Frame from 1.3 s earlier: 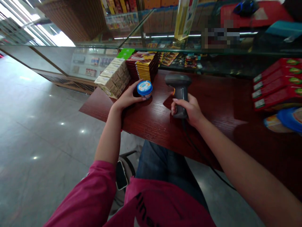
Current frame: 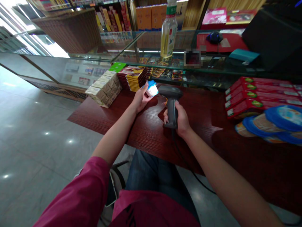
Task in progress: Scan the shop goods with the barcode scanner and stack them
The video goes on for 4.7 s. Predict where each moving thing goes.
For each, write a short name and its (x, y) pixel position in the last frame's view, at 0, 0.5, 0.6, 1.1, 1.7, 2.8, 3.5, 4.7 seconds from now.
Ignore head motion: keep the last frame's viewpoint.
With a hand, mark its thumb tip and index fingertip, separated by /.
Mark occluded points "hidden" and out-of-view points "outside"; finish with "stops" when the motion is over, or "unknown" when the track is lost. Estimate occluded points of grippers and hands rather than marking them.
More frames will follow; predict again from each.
black handheld barcode scanner: (172, 100) (223, 116) (261, 132) outside outside (196, 103) (185, 108) (223, 104)
snack cup with round blue lid: (151, 89) (178, 90) (204, 90) outside outside stops
brown and yellow chocolate bar: (132, 71) (132, 71) (132, 71) (132, 71) (132, 71) (164, 87) (168, 95) (222, 92)
left hand: (149, 80)/(153, 84) (181, 89)/(176, 83) (211, 90)/(201, 81) outside (210, 89)/(210, 71) (159, 90)/(159, 86) (162, 99)/(166, 91) (203, 104)/(211, 96)
right hand: (176, 98)/(165, 106) (207, 126)/(207, 121) (229, 137)/(233, 137) outside (253, 148)/(260, 151) (197, 108)/(185, 108) (182, 114)/(180, 113) (212, 113)/(213, 114)

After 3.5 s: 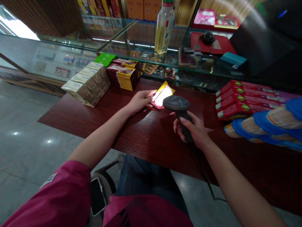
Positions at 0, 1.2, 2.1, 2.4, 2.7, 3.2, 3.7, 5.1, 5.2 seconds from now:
black handheld barcode scanner: (180, 110) (216, 107) (208, 113) (208, 113) (201, 114) (188, 117) (192, 116) (230, 108) (218, 109)
brown and yellow chocolate bar: (162, 95) (213, 94) (208, 93) (208, 93) (208, 93) (208, 93) (208, 93) hidden hidden
brown and yellow chocolate bar: (120, 70) (120, 70) (123, 70) (150, 72) (169, 101) (170, 102) (171, 102) (212, 89) (212, 89)
left hand: (155, 99)/(159, 91) (194, 105)/(202, 97) (117, 80)/(122, 67) (144, 79)/(146, 74) (165, 96)/(165, 94) (166, 97)/(167, 96) (166, 96)/(166, 94) (162, 86)/(174, 75) (139, 83)/(148, 67)
right hand: (178, 117)/(174, 115) (207, 117)/(206, 117) (202, 122)/(197, 116) (201, 123)/(197, 116) (196, 128)/(194, 125) (186, 131)/(186, 129) (188, 128)/(188, 127) (224, 114)/(214, 114) (216, 116)/(207, 117)

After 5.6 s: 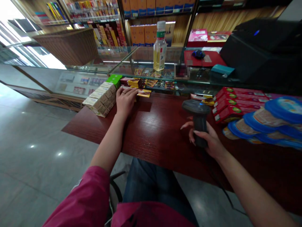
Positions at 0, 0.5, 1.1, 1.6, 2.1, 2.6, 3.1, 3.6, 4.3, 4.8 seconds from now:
black handheld barcode scanner: (198, 114) (181, 122) (183, 120) (217, 108) (208, 108) (194, 114) (194, 114) (182, 121) (192, 114) (222, 105)
brown and yellow chocolate bar: (141, 93) (164, 106) (167, 106) (200, 95) (214, 95) (203, 96) (203, 96) (203, 96) (203, 96) hidden
brown and yellow chocolate bar: hidden (129, 88) (129, 88) (129, 88) (129, 88) (129, 88) (136, 91) (167, 107) (169, 100) (204, 97)
left hand: (136, 94)/(141, 91) (160, 103)/(161, 102) (161, 104)/(162, 103) (192, 101)/(197, 100) (194, 102)/(201, 97) (134, 92)/(135, 81) (132, 92)/(135, 90) (164, 104)/(164, 104) (166, 101)/(167, 99) (199, 99)/(203, 98)
right hand: (192, 129)/(191, 120) (181, 140)/(181, 130) (183, 137)/(182, 128) (206, 118)/(208, 119) (200, 120)/(199, 118) (192, 124)/(191, 123) (192, 124)/(191, 124) (182, 136)/(181, 127) (190, 126)/(189, 123) (209, 114)/(212, 113)

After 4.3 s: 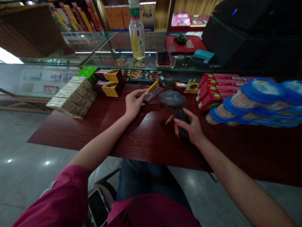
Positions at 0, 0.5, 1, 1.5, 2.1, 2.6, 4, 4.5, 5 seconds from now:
black handheld barcode scanner: (175, 105) (203, 93) (180, 99) (143, 101) (157, 114) (157, 113) (195, 99) (151, 105) (147, 112)
brown and yellow chocolate bar: (152, 92) (187, 85) (185, 84) (185, 84) (185, 84) (185, 84) hidden hidden hidden
brown and yellow chocolate bar: (107, 84) (107, 84) (107, 84) (109, 85) (144, 95) (145, 100) (188, 83) stops
brown and yellow chocolate bar: hidden hidden hidden hidden (107, 86) (107, 86) (107, 86) (111, 87) (137, 94)
left hand: (149, 93)/(150, 91) (183, 88)/(187, 87) (151, 86)/(157, 79) (104, 93)/(108, 85) (138, 93)/(139, 93) (140, 97)/(141, 96) (159, 88)/(168, 80) (107, 92)/(112, 89) (130, 94)/(131, 93)
right hand: (173, 118)/(174, 115) (191, 103)/(195, 102) (175, 110)/(176, 107) (141, 110)/(144, 109) (158, 129)/(158, 122) (156, 129)/(158, 122) (190, 109)/(189, 108) (153, 119)/(153, 114) (148, 129)/(149, 120)

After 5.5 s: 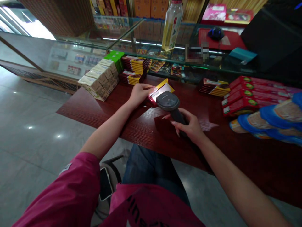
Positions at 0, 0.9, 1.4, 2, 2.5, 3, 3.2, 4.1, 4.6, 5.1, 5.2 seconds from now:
black handheld barcode scanner: (170, 105) (235, 98) (214, 99) (183, 98) (170, 106) (183, 101) (212, 103) (233, 111) (177, 94) (169, 100) (167, 101)
brown and yellow chocolate bar: (160, 91) (224, 81) (217, 81) (217, 81) (217, 81) (217, 81) (217, 81) hidden hidden hidden hidden
brown and yellow chocolate bar: (131, 75) (131, 75) (131, 75) (142, 78) (160, 90) (162, 87) (194, 79) (219, 79) stops
brown and yellow chocolate bar: hidden hidden hidden hidden (132, 76) (132, 76) (132, 76) (132, 76) (134, 79) (154, 83) (155, 87)
left hand: (155, 89)/(156, 89) (211, 88)/(220, 86) (147, 82)/(155, 70) (139, 80)/(142, 78) (159, 87)/(157, 89) (162, 84)/(161, 83) (188, 81)/(191, 77) (185, 91)/(198, 80) (133, 85)/(135, 75) (151, 78)/(150, 79) (154, 81)/(153, 83)
right hand: (169, 121)/(170, 112) (220, 106)/(221, 106) (206, 110)/(206, 109) (178, 110)/(180, 107) (169, 122)/(170, 112) (181, 114)/(181, 110) (202, 112)/(204, 111) (223, 120)/(221, 119) (176, 104)/(175, 104) (168, 114)/(168, 107) (167, 115)/(167, 108)

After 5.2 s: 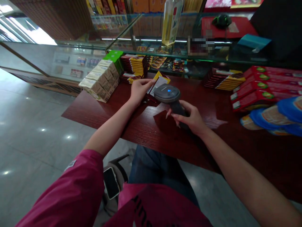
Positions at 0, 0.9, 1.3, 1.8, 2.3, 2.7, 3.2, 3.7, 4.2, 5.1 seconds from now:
black handheld barcode scanner: (170, 99) (235, 97) (250, 103) (225, 102) (173, 93) (171, 98) (179, 98) (231, 116) (245, 115) (179, 95)
brown and yellow chocolate bar: (157, 84) (208, 66) (236, 72) (229, 70) (229, 70) (229, 70) (229, 70) hidden hidden hidden
brown and yellow chocolate bar: (131, 78) (131, 78) (131, 78) (131, 78) (137, 78) (157, 84) (158, 84) (234, 70) stops
brown and yellow chocolate bar: hidden hidden hidden hidden hidden (133, 79) (133, 79) (133, 79) (133, 79) (156, 82)
left hand: (156, 79)/(155, 81) (201, 70)/(205, 65) (223, 80)/(232, 76) (168, 79)/(180, 69) (132, 80)/(138, 78) (153, 80)/(153, 80) (155, 81)/(155, 81) (225, 77)/(230, 75) (222, 78)/(236, 70) (150, 81)/(154, 77)
right hand: (170, 114)/(170, 106) (223, 105)/(223, 108) (238, 111)/(235, 114) (218, 113)/(213, 113) (173, 105)/(173, 101) (171, 113)/(172, 105) (181, 111)/(180, 107) (228, 127)/(225, 124) (244, 126)/(236, 125) (178, 108)/(178, 105)

